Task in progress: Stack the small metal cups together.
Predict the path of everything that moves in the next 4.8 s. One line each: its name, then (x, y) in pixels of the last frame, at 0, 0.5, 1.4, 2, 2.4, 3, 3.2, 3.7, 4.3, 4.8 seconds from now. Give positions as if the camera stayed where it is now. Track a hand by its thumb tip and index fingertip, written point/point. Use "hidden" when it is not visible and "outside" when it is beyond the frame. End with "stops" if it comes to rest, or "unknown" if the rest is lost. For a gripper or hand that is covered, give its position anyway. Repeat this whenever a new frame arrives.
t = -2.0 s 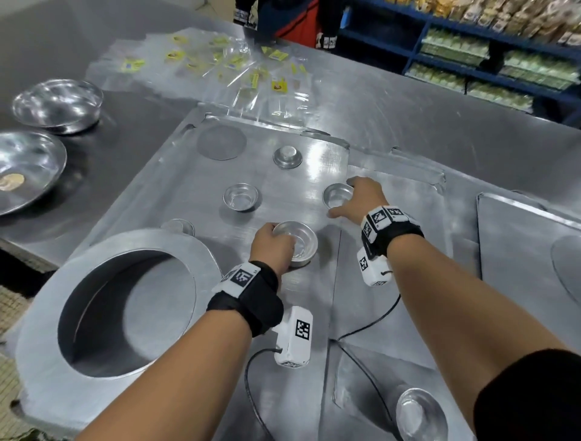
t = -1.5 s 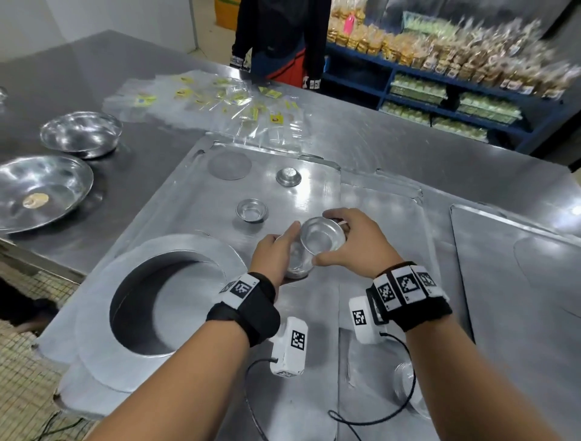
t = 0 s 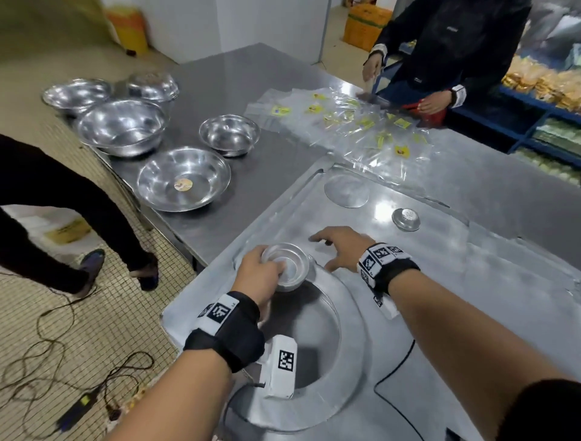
stack of small metal cups: (287, 267) (288, 270) (344, 295) (357, 277) (347, 274) (345, 279) (346, 280) (376, 301) (388, 284) (389, 260)
small metal cup: hidden hidden (359, 261) (357, 272) (346, 271) (345, 276) (346, 277) hidden hidden hidden
small metal cup: (361, 245) (361, 245) (361, 245) (361, 245) (361, 248) (362, 239) (375, 234) (385, 286) (380, 276) (380, 257)
left hand: (283, 267)/(286, 252) (284, 271)/(286, 255) (337, 243)/(354, 262) (358, 274)/(357, 263) (346, 270)/(345, 256) (342, 277)/(349, 264) (342, 280)/(349, 265) (391, 283)/(383, 277) (387, 285)/(390, 270) (388, 263)/(388, 249)
right hand: (327, 271)/(312, 240) (304, 263)/(303, 263) (350, 285)/(372, 245) (372, 306)/(384, 253) (361, 265)/(370, 238) (357, 260)/(373, 224) (369, 258)/(387, 213) (377, 323)/(389, 260) (401, 315)/(411, 266) (402, 242)/(410, 230)

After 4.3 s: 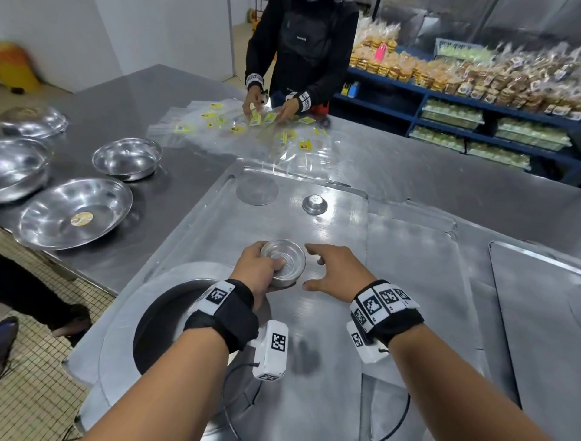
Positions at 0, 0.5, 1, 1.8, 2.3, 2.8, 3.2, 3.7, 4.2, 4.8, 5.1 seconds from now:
stack of small metal cups: (284, 263) (286, 243) (281, 245) (303, 273) (335, 305) (365, 350) (392, 378) (408, 404) (424, 404) (444, 327) (435, 254)
small metal cup: (284, 259) (286, 239) (280, 241) (303, 270) hidden hidden hidden hidden hidden hidden hidden
small metal cup: (314, 205) (314, 205) (312, 206) (321, 229) (336, 294) (366, 348) (397, 378) (414, 405) (431, 405) (449, 328) (439, 253)
stack of small metal cups: hidden hidden hidden outside outside outside outside outside outside (503, 368) (485, 278)
left hand: (283, 264)/(283, 250) (285, 245)/(285, 233) (279, 245)/(278, 234) (299, 239)/(307, 254) (334, 298)/(341, 288) (362, 348)/(372, 337) (394, 376)/(400, 369) (411, 399)/(419, 393) (414, 408)/(432, 399) (440, 333)/(447, 311) (427, 260)/(440, 245)
right hand: (302, 287)/(306, 243) (309, 225)/(316, 213) (305, 208)/(323, 202) (310, 247)/(332, 213) (323, 322)/(350, 283) (357, 388)/(386, 337) (429, 421)/(438, 385) outside outside (499, 367)/(516, 360) (483, 281)/(497, 274)

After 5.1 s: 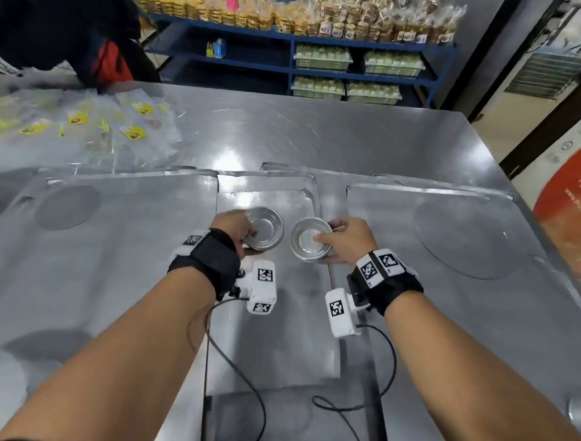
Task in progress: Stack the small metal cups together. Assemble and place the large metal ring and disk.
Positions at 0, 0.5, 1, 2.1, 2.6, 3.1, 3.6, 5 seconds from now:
stack of small metal cups: (262, 228) (268, 149) (279, 148) stops
small metal cup: (262, 226) (268, 147) (279, 146) hidden hidden hidden hidden hidden
stack of small metal cups: (310, 239) (309, 156) (305, 150) stops
small metal ring pan: outside outside outside outside outside outside outside (270, 341)
left hand: (253, 238)/(261, 217) (262, 157)/(266, 146) (277, 151)/(270, 148) (386, 217)/(375, 212) outside outside outside (223, 350)/(236, 311)
right hand: (313, 241)/(323, 230) (309, 162)/(318, 158) (303, 150)/(314, 152) (438, 241)/(439, 235) outside outside outside (311, 356)/(303, 340)

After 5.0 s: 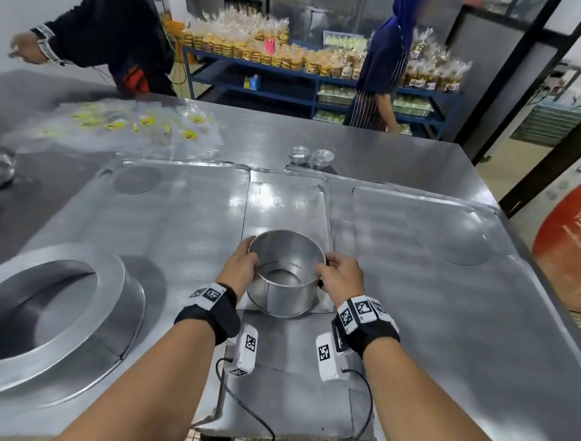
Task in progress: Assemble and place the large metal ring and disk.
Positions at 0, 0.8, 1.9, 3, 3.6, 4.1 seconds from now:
small metal ring pan: (285, 272) (282, 284) hidden hidden (284, 288) (284, 288)
small metal disk: (137, 179) (137, 179) (126, 171) (145, 155) (235, 181) (288, 260)
left hand: (254, 264)/(265, 241) (251, 277)/(246, 272) (124, 189)/(116, 177) (145, 158)/(129, 147) (225, 172)/(216, 162) (276, 242)/(275, 230)
right hand: (315, 268)/(310, 259) (304, 271)/(315, 273) (153, 189)/(165, 184) (163, 163)/(172, 159) (260, 183)/(268, 172) (310, 247)/(311, 235)

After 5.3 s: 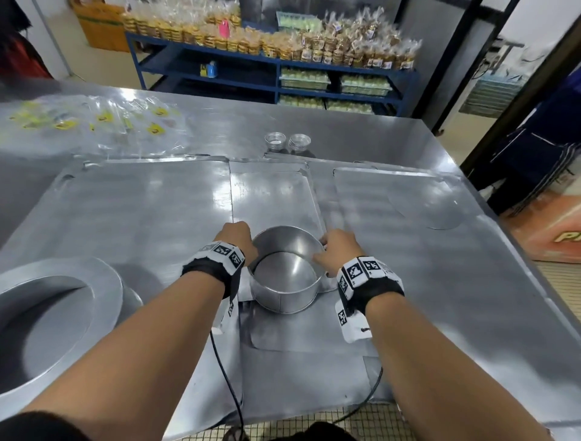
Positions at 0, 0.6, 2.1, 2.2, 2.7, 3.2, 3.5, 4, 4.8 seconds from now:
small metal ring pan: (286, 269) (308, 206) (335, 135) stops
small metal disk: (285, 272) (309, 207) (336, 138) (337, 138) hidden hidden hidden hidden hidden
large metal ring pan: (50, 332) (50, 332) (50, 332) (50, 332) (50, 332) (50, 332) (50, 332) (26, 356) (146, 258)
left hand: (245, 249)/(246, 253) (276, 201)/(280, 200) (324, 130)/(321, 133) (324, 128)/(322, 133) (321, 137)/(318, 139) (253, 158)/(246, 157) (124, 236)/(114, 220) outside (38, 208)/(46, 236)
right hand: (314, 255)/(318, 257) (344, 202)/(340, 199) (345, 136)/(348, 143) (346, 138)/(350, 143) (334, 138)/(345, 139) (271, 159)/(280, 154) (180, 231)/(194, 222) (83, 313)/(108, 294) (230, 198)/(235, 229)

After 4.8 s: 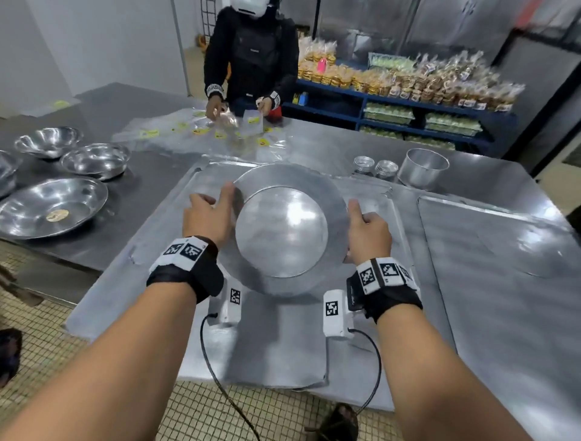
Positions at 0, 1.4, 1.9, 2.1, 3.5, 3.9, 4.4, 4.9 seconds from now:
large metal ring pan: (286, 231) (364, 285) (364, 294) (363, 294) hidden hidden hidden hidden
large metal disk: (527, 246) (527, 246) (527, 246) (527, 246) (527, 246) (528, 250) (530, 264) (522, 267)
left hand: (227, 180)/(215, 203) (311, 273)/(318, 247) (311, 280)/(314, 255) (324, 273)/(317, 259) (523, 253)/(511, 244) (512, 266)/(502, 261) (513, 274)/(496, 248) (520, 263)/(481, 237)
right hand: (356, 197)/(350, 225) (423, 310)/(426, 290) (425, 320)/(423, 295) (426, 320)/(422, 296) (551, 268)/(556, 270) (542, 275)/(543, 272) (541, 287)/(571, 276) (543, 274)/(568, 271)

